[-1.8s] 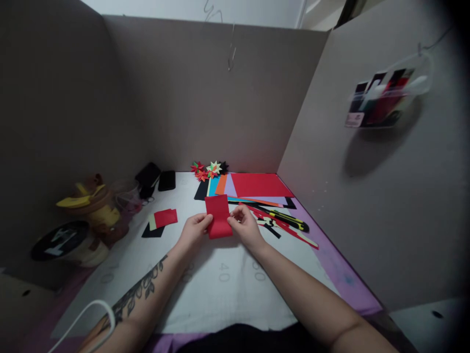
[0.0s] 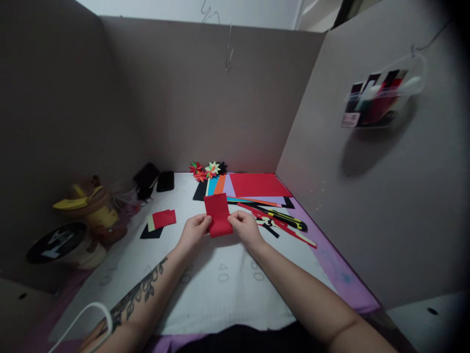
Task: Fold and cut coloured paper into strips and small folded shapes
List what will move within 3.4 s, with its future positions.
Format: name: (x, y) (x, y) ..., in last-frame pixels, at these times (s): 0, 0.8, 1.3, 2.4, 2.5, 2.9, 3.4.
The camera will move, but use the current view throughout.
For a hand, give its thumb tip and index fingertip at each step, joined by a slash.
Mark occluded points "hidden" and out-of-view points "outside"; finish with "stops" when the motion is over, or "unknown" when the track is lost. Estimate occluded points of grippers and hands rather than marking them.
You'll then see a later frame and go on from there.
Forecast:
red rectangular paper piece: (218, 216) (219, 217) (223, 218) (218, 208) (218, 206) (215, 208) (229, 212)
left hand: (215, 216)/(217, 223) (215, 217)/(216, 226) (225, 231)/(222, 223) (219, 226)/(219, 221) (219, 226)/(219, 221) (218, 225)/(217, 221) (180, 217)/(180, 211)
right hand: (229, 217)/(231, 223) (229, 217)/(231, 216) (227, 218)/(228, 221) (221, 224)/(222, 225) (221, 225)/(221, 226) (226, 219)/(230, 224) (231, 215)/(232, 214)

